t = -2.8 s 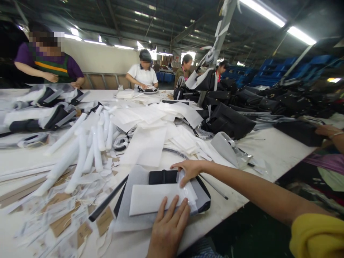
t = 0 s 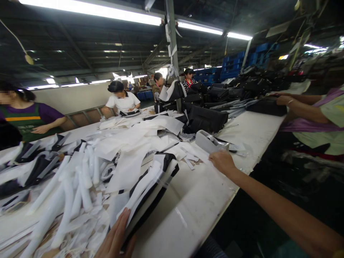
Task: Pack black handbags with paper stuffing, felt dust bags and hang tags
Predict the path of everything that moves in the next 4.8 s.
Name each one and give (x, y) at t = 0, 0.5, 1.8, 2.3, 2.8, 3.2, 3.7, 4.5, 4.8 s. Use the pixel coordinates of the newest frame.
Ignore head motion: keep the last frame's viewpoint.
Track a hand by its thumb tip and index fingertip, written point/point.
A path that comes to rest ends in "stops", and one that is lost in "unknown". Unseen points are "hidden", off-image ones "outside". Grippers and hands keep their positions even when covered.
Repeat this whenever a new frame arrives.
black handbag wrapped in white sheets: hidden (140, 194) (157, 222) (163, 225) stops
translucent wrapping strip: hidden hidden hidden hidden hidden (146, 190) (143, 191) (179, 237) (169, 223)
right hand: (210, 158)/(210, 162) (180, 204)/(180, 186) (147, 177)/(148, 171) (118, 185)/(124, 189) (145, 184)/(148, 183) (145, 188)/(148, 181) (151, 204)/(148, 200) (168, 222)/(165, 222) (159, 202)/(159, 203)

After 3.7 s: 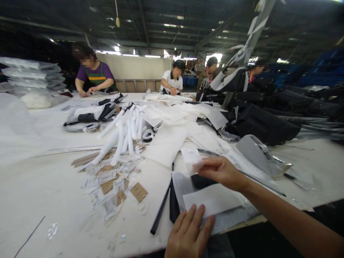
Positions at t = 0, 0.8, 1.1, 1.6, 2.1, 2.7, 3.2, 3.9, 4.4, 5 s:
translucent wrapping strip: (192, 161) (203, 215) (198, 199) hidden hidden hidden (186, 181) (187, 187) (188, 200) (196, 216)
left hand: (205, 229)/(213, 217) (205, 232)/(209, 220) (204, 230)/(212, 219) (204, 228)/(212, 216) (204, 224)/(211, 216) (206, 219)/(210, 213) (205, 222)/(212, 214) (206, 225)/(212, 217) (200, 228)/(206, 218) (193, 227)/(197, 216)
right hand: (200, 174)/(194, 170) (195, 198)/(192, 196) (193, 178)/(191, 179) (186, 157)/(184, 157) (185, 151)/(183, 152) (184, 152)/(178, 150) (191, 187)/(185, 184) (195, 193)/(188, 195) (197, 199)/(190, 200) (210, 218)/(201, 216)

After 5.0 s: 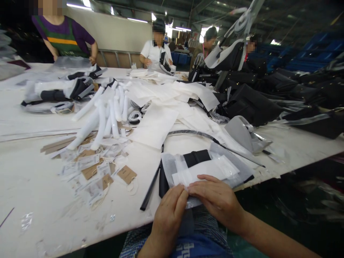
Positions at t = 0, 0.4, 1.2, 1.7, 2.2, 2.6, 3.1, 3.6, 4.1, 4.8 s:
black handbag wrapped in white sheets: (204, 173) (204, 173) (204, 173) (204, 173) (205, 169) (205, 170) (204, 167) (199, 167) stops
translucent wrapping strip: (185, 192) (189, 201) (187, 181) (183, 214) (182, 225) (182, 234) (191, 238) (201, 218) (184, 178) (180, 171)
left hand: (182, 202)/(186, 192) (184, 204)/(191, 192) (186, 205)/(193, 195) (181, 196)/(190, 186) (181, 193)/(188, 183) (181, 193)/(187, 183) (179, 191)/(188, 184) (178, 194)/(188, 184) (175, 192)/(181, 186) (174, 195)/(185, 184)
right hand: (199, 192)/(190, 192) (203, 200)/(193, 198) (177, 163)/(172, 162) (204, 199)/(197, 196) (188, 222)/(178, 219) (187, 222)/(179, 219) (202, 240)/(187, 236) (211, 210)/(196, 207) (188, 170)/(181, 174) (180, 167)/(183, 166)

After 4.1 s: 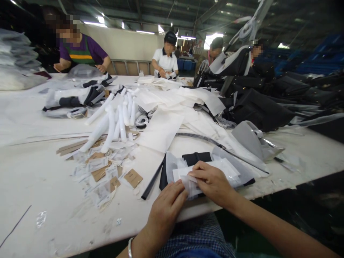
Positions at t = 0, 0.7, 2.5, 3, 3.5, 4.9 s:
translucent wrapping strip: (190, 184) (186, 176) (186, 175) (186, 175) (186, 175) hidden
right hand: (195, 175)/(188, 180) (186, 172)/(189, 171) (309, 154)/(294, 155) (287, 160)/(282, 163) (288, 181)/(274, 177) (183, 175)/(182, 171)

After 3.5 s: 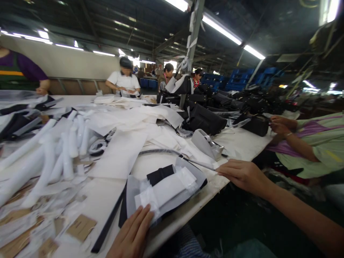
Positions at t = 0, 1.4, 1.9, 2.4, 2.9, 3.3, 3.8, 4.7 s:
right hand: (223, 174)/(216, 173) (147, 198)/(146, 193) unknown

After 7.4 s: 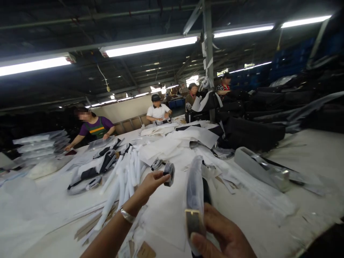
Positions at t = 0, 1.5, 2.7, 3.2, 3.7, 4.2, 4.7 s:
black handbag wrapped in white sheets: (203, 229) (188, 229) stops
plastic-wrapped black bag strap: (169, 174) (179, 170) (170, 178) (173, 178) (173, 177) (174, 176) (181, 178)
brown cardboard strip: hidden hidden (196, 196) (183, 199) (178, 196) hidden hidden
left hand: (170, 174)/(169, 178) (188, 172)/(187, 174) (180, 187)/(179, 180) (178, 190)/(179, 182) (174, 192)/(176, 179) (179, 195)/(176, 176) (178, 195)/(179, 175)
right hand: (192, 235)/(184, 226) (230, 186)/(231, 185) (213, 206)/(206, 204) (188, 204)/(178, 199) (181, 199)/(171, 196) (181, 191)/(171, 194) (182, 189)/(170, 187)

